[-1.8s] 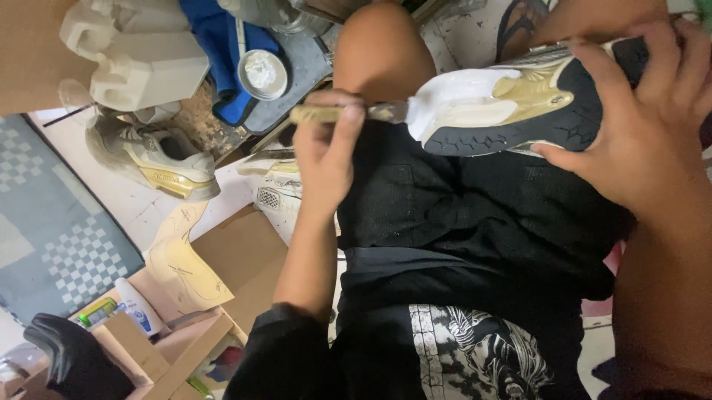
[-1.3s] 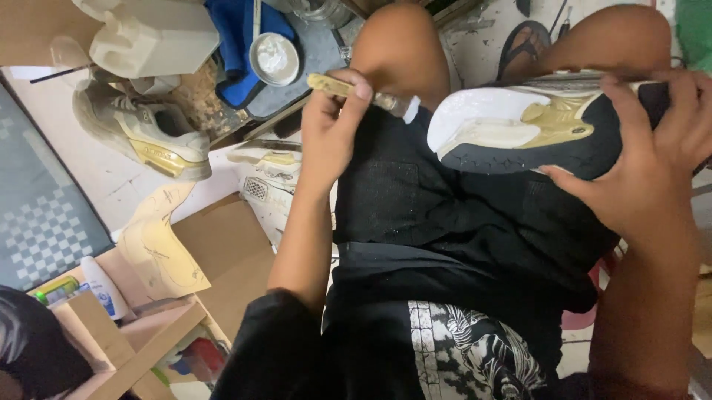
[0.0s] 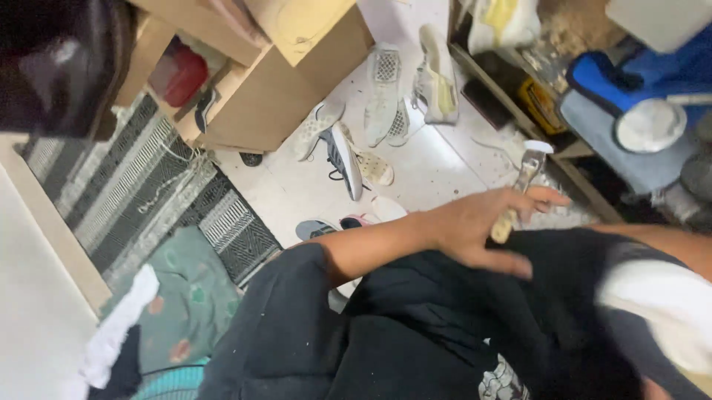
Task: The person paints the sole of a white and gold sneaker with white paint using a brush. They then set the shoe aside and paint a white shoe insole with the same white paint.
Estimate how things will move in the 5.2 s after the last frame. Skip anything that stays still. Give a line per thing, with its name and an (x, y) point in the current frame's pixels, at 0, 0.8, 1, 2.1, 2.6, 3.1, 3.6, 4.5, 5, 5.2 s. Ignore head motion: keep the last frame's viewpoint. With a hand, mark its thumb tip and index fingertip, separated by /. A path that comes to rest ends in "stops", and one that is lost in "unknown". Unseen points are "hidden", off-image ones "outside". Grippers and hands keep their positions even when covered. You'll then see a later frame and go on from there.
white and gold sneaker with black sole: (662, 317) (381, 159) (272, 169) (441, 135) (469, 128) (528, 162) (576, 150) (196, 117) (211, 82) (207, 85)
wooden-handled paintbrush: (521, 189) (315, 172) (242, 188) (220, 110) (183, 125) (410, 59) (466, 117) (153, 145) (174, 116) (206, 121)
curved white and black insole piece: (207, 109) (207, 109) (207, 109) (207, 109) (197, 101) (477, 79) (504, 99) (541, 126) (509, 131) (493, 137)
left hand: (531, 277)/(529, 223) (362, 211)/(340, 169) (290, 180)/(254, 177) (244, 120)/(234, 102) (204, 121)/(195, 114) (441, 103)/(421, 83) (523, 188)/(490, 121) (178, 107)/(154, 132) (187, 77)/(165, 94) (176, 91)/(170, 97)
right hand: (645, 345)/(694, 333) (367, 222)/(363, 153) (399, 206)/(401, 162) (442, 114)/(437, 102) (472, 108)/(482, 82) (592, 156)/(547, 101) (623, 165)/(622, 133) (530, 138)/(534, 128) (507, 138)/(500, 137) (485, 147)/(489, 150)

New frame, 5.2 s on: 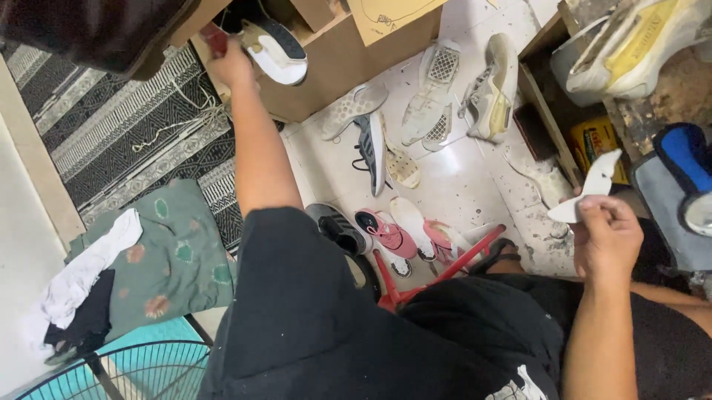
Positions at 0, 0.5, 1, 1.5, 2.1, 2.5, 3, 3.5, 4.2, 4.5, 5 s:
wooden-handled paintbrush: (274, 88) (613, 232) outside outside outside outside outside outside outside outside outside
curved white and black insole piece: (590, 189) outside outside outside outside outside outside outside outside outside outside
left hand: (234, 40)/(223, 43) (672, 306)/(624, 262) outside outside outside outside outside outside outside outside outside
right hand: (584, 200)/(588, 204) (684, 299)/outside outside outside outside outside outside outside outside outside outside

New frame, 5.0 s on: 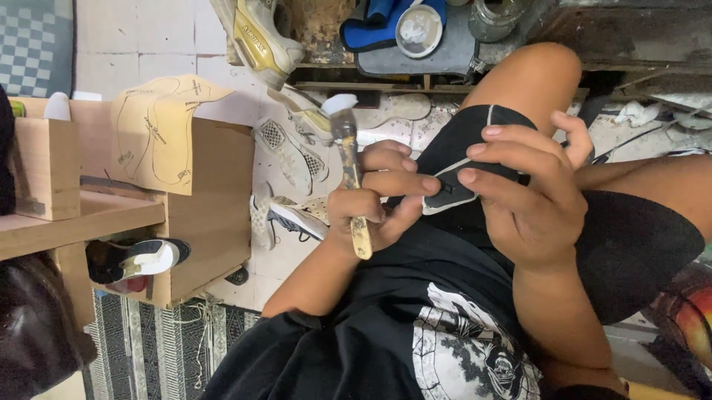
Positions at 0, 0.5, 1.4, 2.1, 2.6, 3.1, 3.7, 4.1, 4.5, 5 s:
wooden-handled paintbrush: (352, 176) (397, 167) (395, 171) (415, 192) hidden hidden outside outside outside outside
curved white and black insole piece: (467, 176) (497, 178) (503, 179) (545, 113) (577, 121) (613, 106) (616, 90) (631, 109) (666, 111) (666, 129)
left hand: (415, 196)/(374, 215) (472, 194)/(423, 203) (492, 210)/(427, 215) (492, 232)/(437, 224) unknown
right hand: (487, 160)/(463, 177) (492, 181)/(485, 160) (487, 191)/(484, 159) (572, 144)/(551, 140) (594, 148)/(597, 152) (634, 97)/(621, 77) (646, 120)/(639, 47) (697, 108)/(632, 61) outside/(680, 55) (682, 175)/(676, 78)

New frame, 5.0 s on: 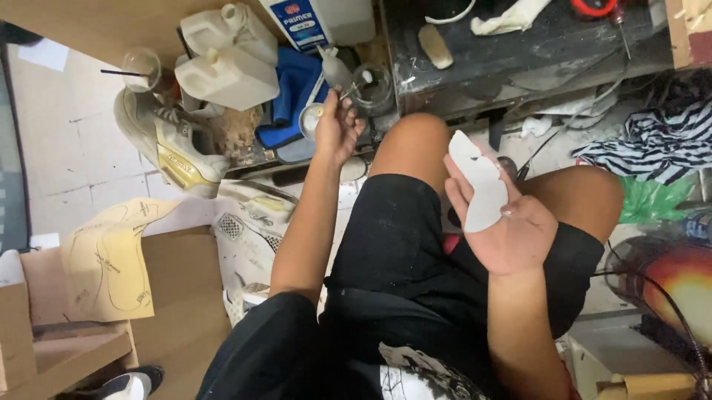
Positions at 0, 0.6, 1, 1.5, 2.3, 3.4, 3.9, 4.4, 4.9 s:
wooden-handled paintbrush: (348, 91) (341, 72) (370, 105) (374, 107) (382, 115) (400, 163) (395, 152) (419, 149) (405, 129)
curved white and black insole piece: (482, 182) (471, 176) (453, 177) (453, 182) (446, 181) (454, 186) (449, 207) (442, 220) (437, 209)
left hand: (333, 87)/(344, 91) (326, 75)/(341, 83) (368, 101)/(375, 101) (385, 113)/(388, 105) (393, 120)/(396, 118) (413, 166)/(418, 165) (418, 174)/(412, 156) (448, 183)/(435, 173) (425, 148)/(407, 138)
right hand: (503, 217)/(475, 142) (471, 216)/(475, 136) (453, 213)/(467, 137) (450, 219)/(469, 141) (441, 221)/(467, 142) (448, 222)/(478, 142) (460, 242)/(459, 150) (453, 248)/(450, 159) (454, 247)/(453, 157)

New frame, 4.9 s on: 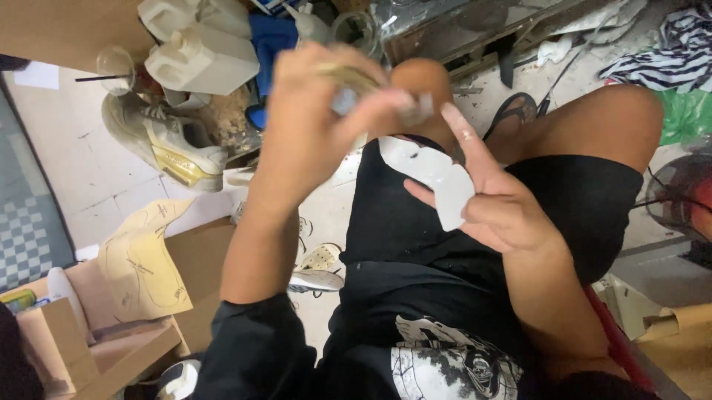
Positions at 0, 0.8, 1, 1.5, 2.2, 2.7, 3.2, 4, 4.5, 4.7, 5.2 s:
wooden-handled paintbrush: (373, 89) (415, 188) (347, 178) (347, 142) (359, 113) (408, 94) (370, 171) (368, 95) (321, 31) (339, 30) (329, 34)
curved white and black insole piece: (434, 176) (462, 157) (470, 155) (467, 158) (462, 157) (454, 170) (497, 116) (481, 154) (488, 131) (483, 129) (489, 129)
left hand: (399, 109)/(379, 99) (423, 184)/(422, 178) (370, 171)/(359, 161) (373, 140)/(374, 137) (381, 114)/(368, 100) (424, 120)/(412, 106) (394, 180)/(382, 171) (395, 82)/(394, 79) (326, 31)/(322, 33) (349, 37)/(345, 27) (331, 27)/(332, 26)
right hand: (458, 216)/(445, 111) (468, 205)/(506, 86) (472, 202)/(519, 88) (470, 211)/(525, 90) (469, 206)/(524, 87) (466, 213)/(504, 94) (481, 176)/(546, 82) (548, 113)/(447, 100) (541, 108)/(483, 68) (537, 107)/(480, 70) (549, 111)/(485, 70)

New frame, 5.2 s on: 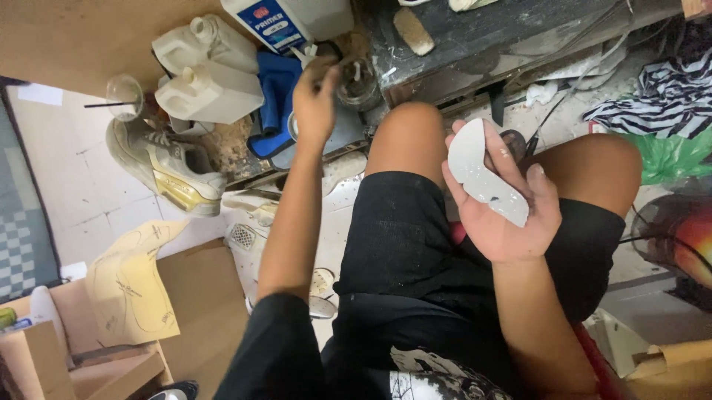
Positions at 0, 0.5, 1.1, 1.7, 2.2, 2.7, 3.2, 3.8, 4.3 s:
wooden-handled paintbrush: (334, 76) (336, 90) (348, 117) (377, 163) (389, 135) (388, 131) (371, 127) (383, 163) (387, 185)
curved white and black insole piece: (481, 178) (480, 187) (477, 190) (470, 198) (462, 204) (456, 211) (459, 214) (461, 208) (467, 197)
left hand: (336, 70)/(337, 68) (324, 86)/(333, 94) (356, 109)/(356, 119) (398, 169)/(394, 156) (403, 149)/(402, 134) (402, 139)/(402, 130) (389, 138)/(388, 125) (400, 171)/(396, 160) (400, 184)/(391, 172)
right hand: (535, 167)/(478, 123) (547, 171)/(472, 137) (542, 169)/(466, 145) (533, 180)/(460, 150) (521, 185)/(441, 156) (510, 190)/(437, 169) (506, 199)/(449, 178) (508, 198)/(456, 168) (512, 187)/(464, 154)

